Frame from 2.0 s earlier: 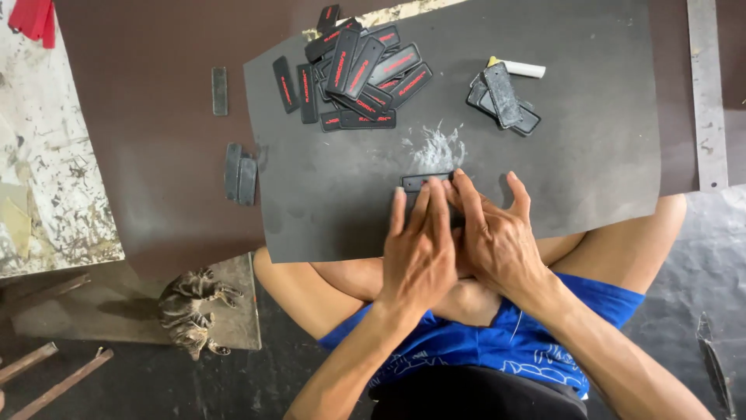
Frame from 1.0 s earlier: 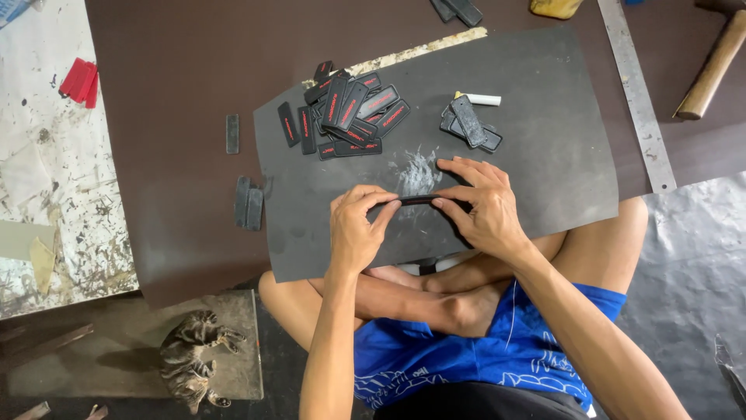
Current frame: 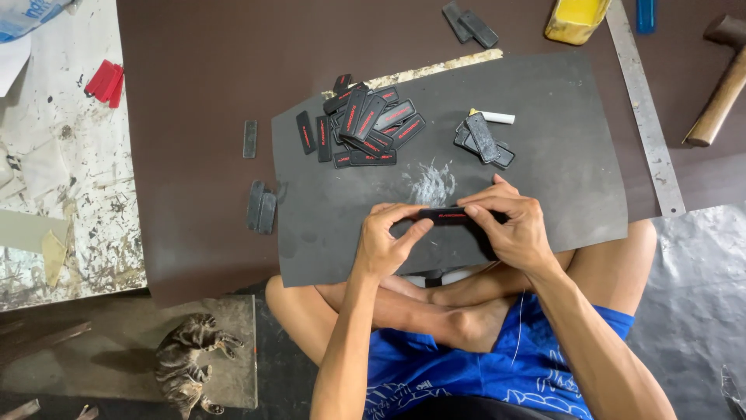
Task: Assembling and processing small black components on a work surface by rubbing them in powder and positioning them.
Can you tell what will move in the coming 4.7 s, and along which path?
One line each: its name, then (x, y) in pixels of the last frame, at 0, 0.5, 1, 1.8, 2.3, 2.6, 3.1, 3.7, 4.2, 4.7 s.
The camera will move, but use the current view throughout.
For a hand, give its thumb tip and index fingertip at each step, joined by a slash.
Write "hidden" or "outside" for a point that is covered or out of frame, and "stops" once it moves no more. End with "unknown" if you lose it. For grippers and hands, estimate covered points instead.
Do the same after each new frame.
left hand: (430, 222)/(430, 215) (432, 221)/(429, 232) (440, 232)/(435, 233) (425, 219)/(429, 217) (420, 223)/(427, 225) (420, 224)/(426, 221) (441, 231)/(438, 232) (435, 225)/(438, 220) (434, 223)/(435, 223) (431, 224)/(429, 210)
right hand: (467, 206)/(462, 210) (459, 216)/(465, 223) (450, 231)/(452, 231) (462, 217)/(457, 221) (468, 216)/(466, 220) (467, 218)/(464, 221) (450, 232)/(453, 232) (457, 221)/(454, 222) (452, 219)/(450, 215) (451, 228)/(451, 205)

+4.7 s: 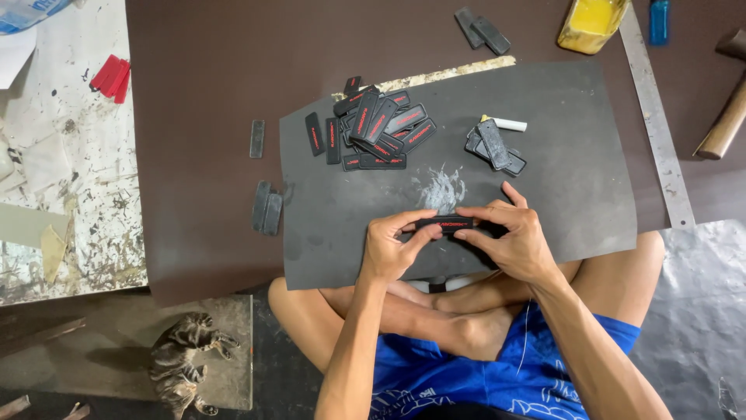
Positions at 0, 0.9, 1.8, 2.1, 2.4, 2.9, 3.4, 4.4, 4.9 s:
black tag with red lettering: (445, 224) (375, 112) stops
thin dark gray strip: (256, 138) (256, 138) (256, 138) (256, 138) (262, 136) (382, 214) (410, 244) (428, 225) (437, 216)
black tag with red lettering: (493, 144) (493, 144) (493, 144) (493, 144) (493, 144) (505, 139) (503, 140) (452, 206) (461, 217)
left hand: (440, 230)/(438, 216) (388, 126)/(359, 110) (415, 204)/(418, 202) (285, 146)/(268, 128) (269, 150)/(253, 148) (376, 232)/(368, 215) (396, 244)/(401, 240) (471, 245)/(445, 230) (426, 211)/(421, 203)
right hand: (460, 235)/(460, 211) (482, 214)/(472, 204) (508, 189)/(508, 169) (505, 189)/(505, 176) (513, 187)/(510, 173) (498, 167)/(528, 138) (526, 146)/(521, 140) (463, 221)/(463, 220) (458, 224)/(453, 221)

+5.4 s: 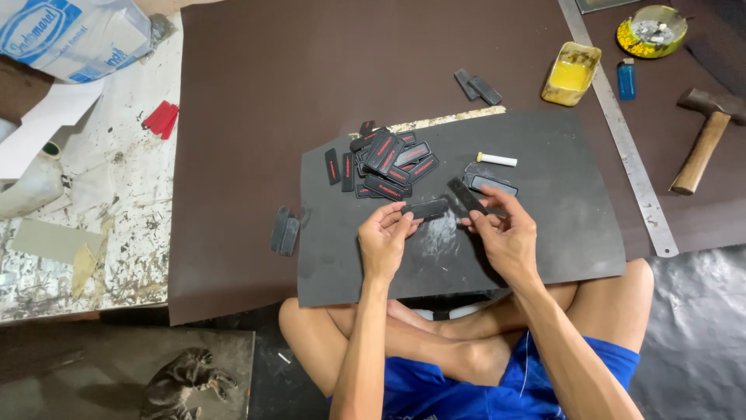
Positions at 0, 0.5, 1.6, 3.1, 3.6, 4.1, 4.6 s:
black tag with red lettering: (469, 199) (473, 205) (464, 208) (433, 215) stops
left hand: (410, 217)/(404, 205) (411, 221)/(408, 206) (407, 218)/(403, 208) (388, 216)/(405, 208) (385, 217)/(406, 210) stops
right hand: (477, 214)/(483, 189) (478, 208)/(488, 186) (467, 208)/(466, 206) (441, 215)/(439, 214) stops

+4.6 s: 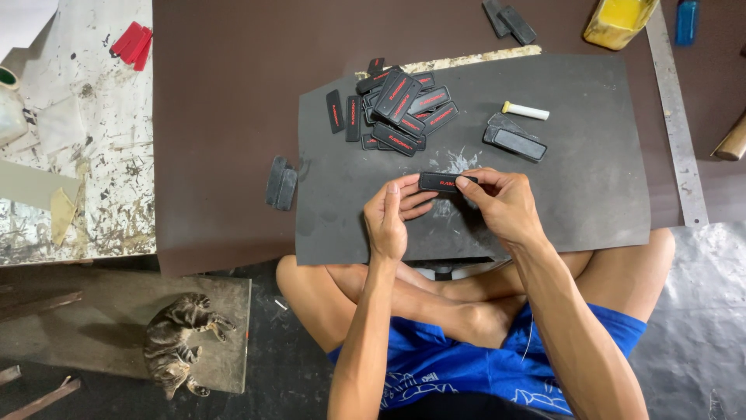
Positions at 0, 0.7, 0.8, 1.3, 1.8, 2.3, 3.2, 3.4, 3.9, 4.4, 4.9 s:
left hand: (392, 185)/(418, 177) (391, 185)/(417, 177) (391, 185)/(417, 177) (391, 185)/(418, 178) (390, 186)/(417, 180) (392, 186)/(417, 180) (421, 194)/(418, 183) (420, 194)/(417, 183) (420, 195)/(418, 183) (423, 193)/(412, 176) (420, 191)/(402, 173)

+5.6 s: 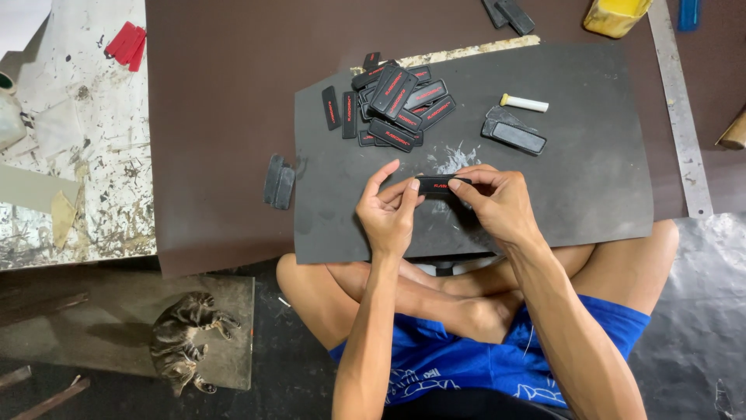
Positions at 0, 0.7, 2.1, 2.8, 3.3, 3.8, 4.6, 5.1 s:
left hand: (415, 184)/(397, 165) (418, 182)/(402, 174) (423, 196)/(423, 181) (418, 189)/(404, 175) stops
right hand: (451, 187)/(450, 183) (449, 188)/(450, 186) (443, 188)/(446, 185) (441, 193)/(444, 187) (442, 196)/(443, 190) (442, 200)/(443, 195) (439, 202)/(441, 197) (446, 197)/(447, 194)

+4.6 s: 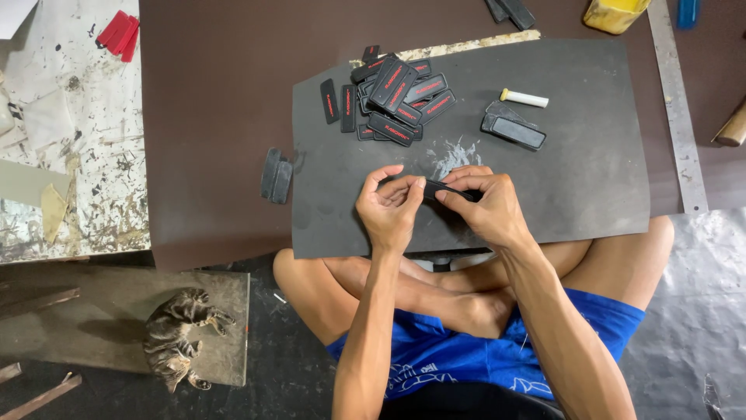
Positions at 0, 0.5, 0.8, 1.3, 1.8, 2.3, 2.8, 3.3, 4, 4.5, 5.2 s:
black tag with red lettering: (446, 191) (448, 186) (450, 180) (443, 175) (444, 168) (445, 187) (452, 185) (445, 163) (434, 161) (436, 163) (433, 168)
left hand: (422, 184)/(403, 169) (424, 190)/(402, 164) (421, 185)/(396, 158) (425, 194)/(415, 169) (433, 200)/(418, 175) (420, 188)/(425, 193) (416, 193)/(422, 176) (441, 192)/(435, 174) (428, 181)/(422, 168) (429, 184)/(422, 170) (426, 179)/(418, 165)
right hand: (440, 198)/(442, 193) (447, 192)/(448, 190) (446, 190)/(450, 181) (456, 180)/(448, 187) (457, 187)/(450, 173) (446, 191)/(443, 180) (463, 189)/(454, 171) (465, 168)/(464, 108) (458, 190)/(458, 169) (448, 193)/(443, 192) (443, 198)/(441, 196)

